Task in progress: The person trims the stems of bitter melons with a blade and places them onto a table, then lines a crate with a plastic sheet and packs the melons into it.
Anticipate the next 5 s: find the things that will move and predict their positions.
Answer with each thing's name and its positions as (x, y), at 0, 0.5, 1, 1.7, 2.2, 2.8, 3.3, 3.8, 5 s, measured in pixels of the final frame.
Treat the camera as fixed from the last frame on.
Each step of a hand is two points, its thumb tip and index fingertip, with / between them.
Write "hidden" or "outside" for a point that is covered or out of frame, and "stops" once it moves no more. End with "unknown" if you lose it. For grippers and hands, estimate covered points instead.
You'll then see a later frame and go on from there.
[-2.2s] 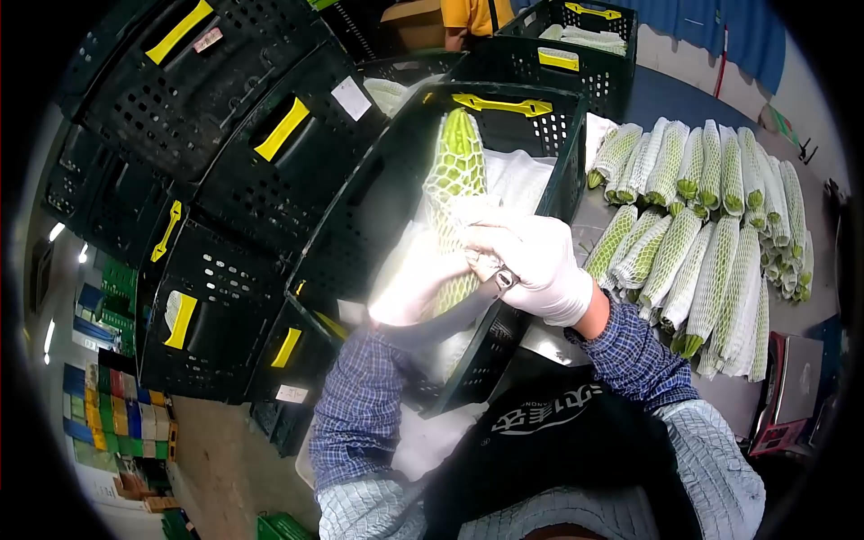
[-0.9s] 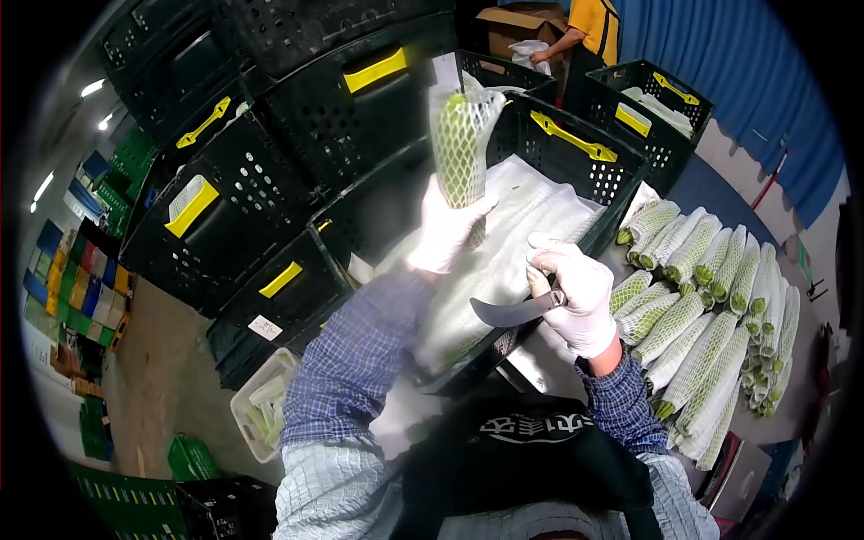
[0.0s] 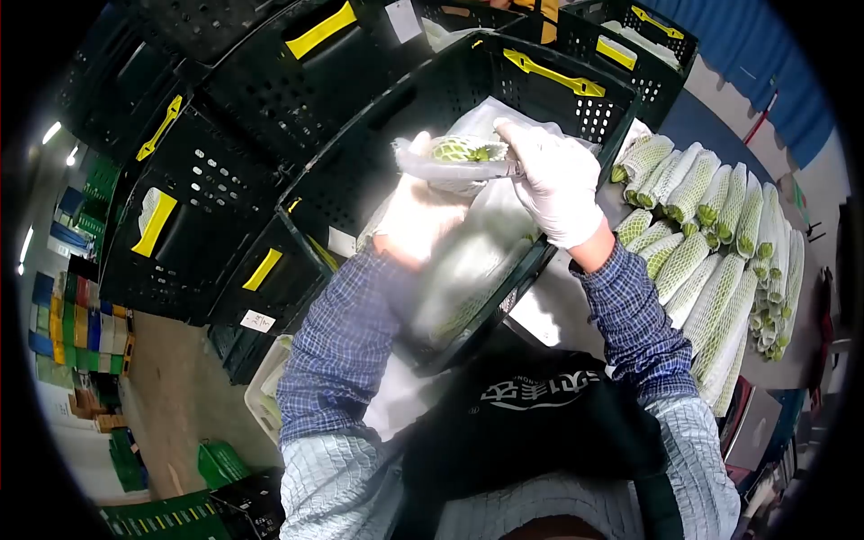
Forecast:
curved knife: (462, 169) (562, 174) (660, 189) (745, 360) (777, 341) (750, 301) (743, 314) (740, 324) (417, 317)
bitter melon in foam net: (462, 159) (474, 159) (640, 195) (743, 355) hidden hidden hidden hidden hidden
bitter melon in foam net: hidden hidden hidden hidden (488, 284) (488, 284) (496, 285) (466, 190) (543, 134)
left hand: (422, 137)/(459, 141) (436, 123)/(472, 132) (501, 178)/(543, 160) (490, 142)/(509, 155) (486, 184)/(478, 187) (471, 175)/(468, 188) (484, 290)/(480, 277) (440, 182)/(467, 187) (526, 179)/(515, 124)
right hand: (519, 154)/(500, 126) (521, 185)/(522, 144) (636, 264)/(631, 179) (735, 383)/(756, 366) (748, 330)/(748, 312) (719, 298)/(715, 282) (713, 310)/(711, 293) (712, 316)/(712, 300) (485, 272)/(493, 264)

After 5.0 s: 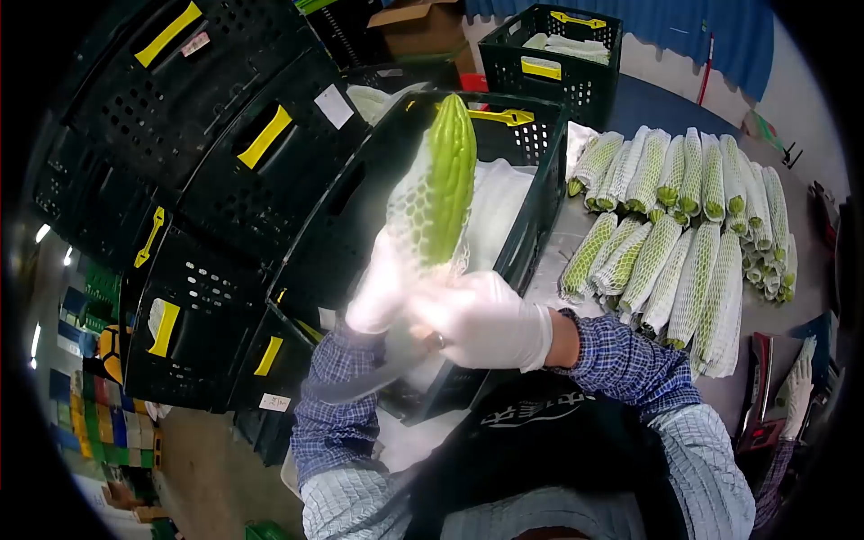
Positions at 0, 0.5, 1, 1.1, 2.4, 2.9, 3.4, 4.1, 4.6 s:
curved knife: (375, 377) (462, 351) (397, 352) (402, 356) (603, 307) (638, 160) (575, 126) (597, 112) (617, 124)
bitter melon in foam net: (435, 202) (431, 211) (454, 231) (455, 231) (432, 223) (484, 215) (455, 250) (465, 249) (484, 249)
left hand: (443, 240)/(431, 189) (420, 249)/(408, 195) (451, 259)/(445, 207) (450, 259)/(439, 208) (394, 229)/(405, 195) (445, 262)/(426, 188) (459, 319)/(473, 232) (457, 304)/(480, 244) (471, 313)/(487, 244)
right hand: (426, 328)/(428, 321) (453, 308)/(470, 283) (444, 314)/(420, 283) (450, 313)/(419, 289) (536, 291)/(563, 230) (524, 211)/(512, 158) (514, 182)/(483, 138) (544, 130)/(519, 141) (554, 148)/(533, 147)

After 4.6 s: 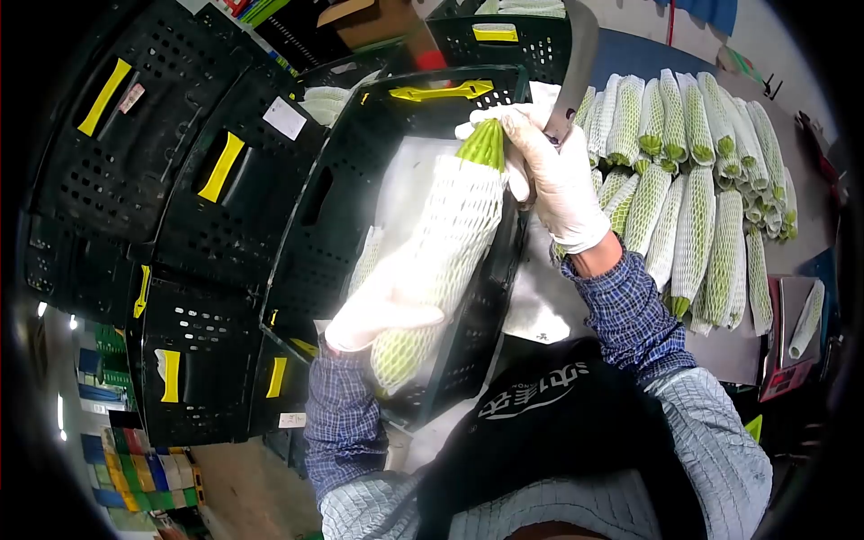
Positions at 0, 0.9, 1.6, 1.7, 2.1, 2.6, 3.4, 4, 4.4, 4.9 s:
curved knife: (574, 78) (528, 105) (493, 124) (518, 115) (542, 135) (538, 145) (519, 148) (505, 151) (574, 128) (601, 121)
bitter melon in foam net: (439, 252) (439, 245) (417, 232) (415, 222) (411, 220) (415, 227) (353, 469) hidden hidden hidden
left hand: (444, 318)/(455, 236) (454, 306)/(439, 221) (447, 292)/(421, 206) (438, 271)/(392, 196) (379, 235)/(328, 203) (387, 236)/(342, 204) (343, 463)/(341, 459) (244, 423)/(236, 415) (424, 259)/(416, 237) (501, 204)/(503, 204)
right hand: (503, 120)/(481, 122) (478, 140)/(480, 133) (463, 179)/(462, 149) (474, 173)/(471, 154) (475, 190)/(470, 179) (469, 204)/(465, 194) (475, 169)/(454, 166) (476, 177)/(462, 174) (537, 156)/(524, 152) (565, 151)/(554, 150)

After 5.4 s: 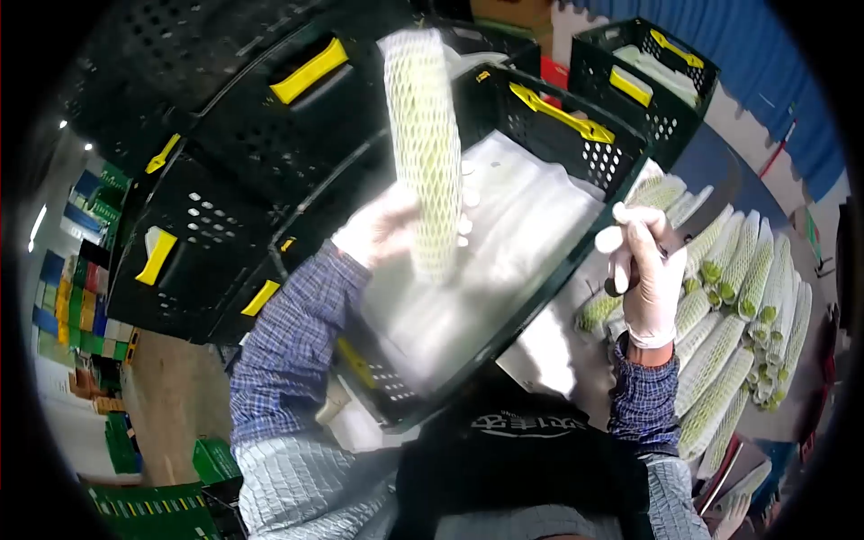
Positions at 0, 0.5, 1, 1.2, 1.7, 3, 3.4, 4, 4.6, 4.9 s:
curved knife: (664, 232) (447, 270) (467, 344) (472, 364) (688, 249) (525, 257) (479, 318) (525, 348) (399, 325) (385, 328)
bitter melon in foam net: (424, 155) (453, 197) (412, 205) (406, 214) (473, 254) (478, 188) (465, 178) (478, 190) (482, 184) (484, 192)
left hand: (417, 198)/(461, 170) (463, 308)/(471, 216) (433, 298)/(453, 235) (425, 313)/(449, 246) (466, 291)/(460, 223) (451, 233)/(487, 185) (477, 272)/(469, 181) (472, 294)/(482, 194) (491, 271)/(462, 188) (468, 280)/(456, 190)
right hand: (632, 222)/(617, 213) (512, 222)/(502, 173) (461, 355)/(409, 331) (490, 349)/(454, 308) (602, 259)/(591, 231) (471, 267)/(522, 158) (496, 290)/(498, 274) (508, 284)/(526, 244) (472, 296)/(449, 210) (461, 314)/(410, 255)

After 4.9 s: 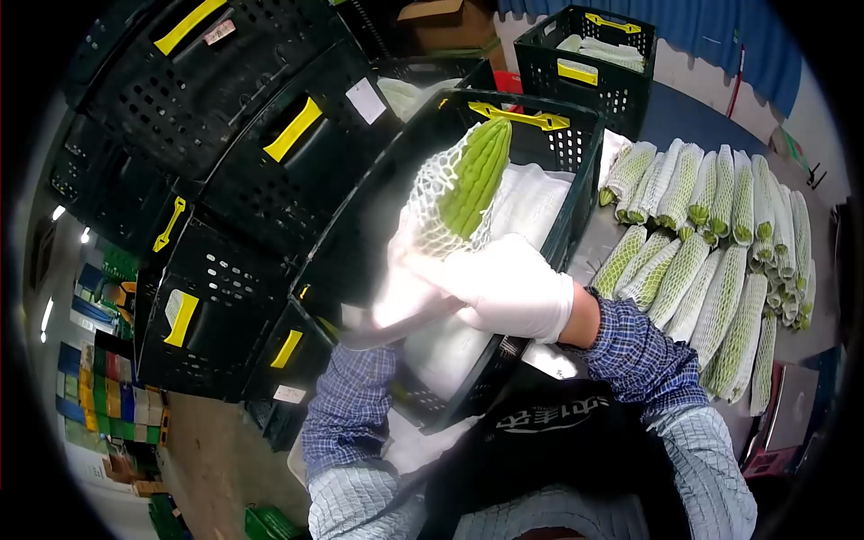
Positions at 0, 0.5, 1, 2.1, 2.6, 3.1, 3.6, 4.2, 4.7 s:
curved knife: (402, 325) (409, 347) (410, 386) (540, 310) (486, 230) (504, 221) (524, 212) (530, 254) (525, 275)
bitter melon in foam net: (459, 192) (438, 194) (390, 220) (367, 220) (381, 468) (332, 479) hidden hidden hidden
white plastic sheet: (524, 209) (524, 209) (524, 209) (524, 209) (524, 209) (524, 209) (524, 209) (524, 209) (492, 235)
left hand: (465, 269)/(437, 199) (444, 224)/(449, 187) (389, 223)/(409, 184) (319, 260)/(357, 204) (356, 471)/(368, 455) (317, 483)/(331, 476) (297, 413)/(294, 407) (480, 284)/(462, 265) (446, 235)/(446, 238)
right hand: (466, 301)/(409, 255) (455, 322)/(417, 279) (449, 338)/(395, 292) (490, 287)/(466, 238) (494, 259)/(474, 241) (506, 257)/(483, 234) (505, 250)/(496, 240) (526, 269)/(516, 251) (525, 268)/(516, 251)

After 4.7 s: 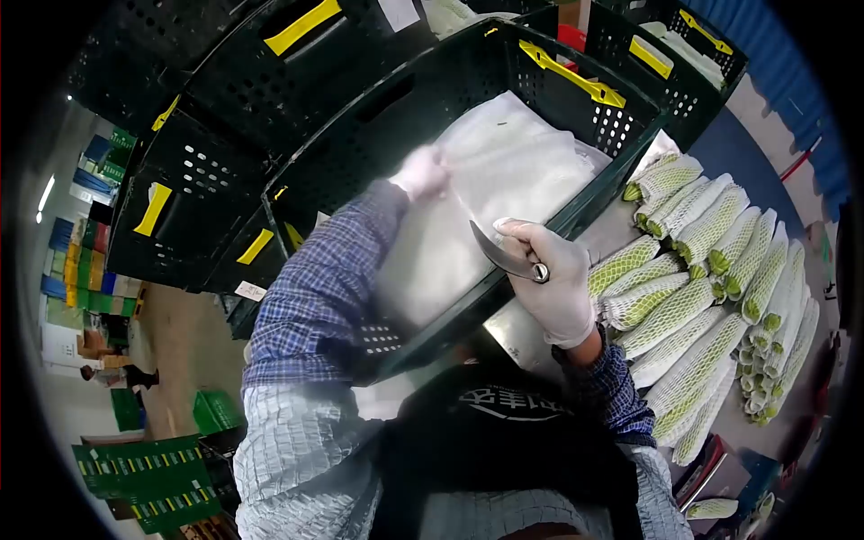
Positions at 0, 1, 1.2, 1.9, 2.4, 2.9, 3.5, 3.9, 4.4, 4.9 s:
curved knife: (506, 258) (526, 236) (534, 238) (535, 224) (547, 256) (537, 241) (535, 250) (510, 273) (501, 266) (497, 272)
white plastic sheet: (479, 202) (213, 209) (129, 282) (310, 307) (315, 402) (315, 402) (315, 402) hidden hidden hidden
left hand: (447, 171)/(445, 174) (80, 213)/(91, 197) (91, 363)/(89, 349) (276, 315)/(276, 316) (397, 204)/(388, 186) (432, 220)/(418, 205) (420, 239)/(405, 221) (404, 231)/(389, 213) (412, 235)/(396, 210) (402, 232)/(397, 227)
right hand: (510, 249)/(505, 226) (509, 244)/(504, 224) (508, 249)/(506, 226) (507, 242)/(509, 226) (525, 242)/(519, 220) (521, 235)/(519, 214) (518, 239)/(505, 223) (503, 246)/(496, 234) stops

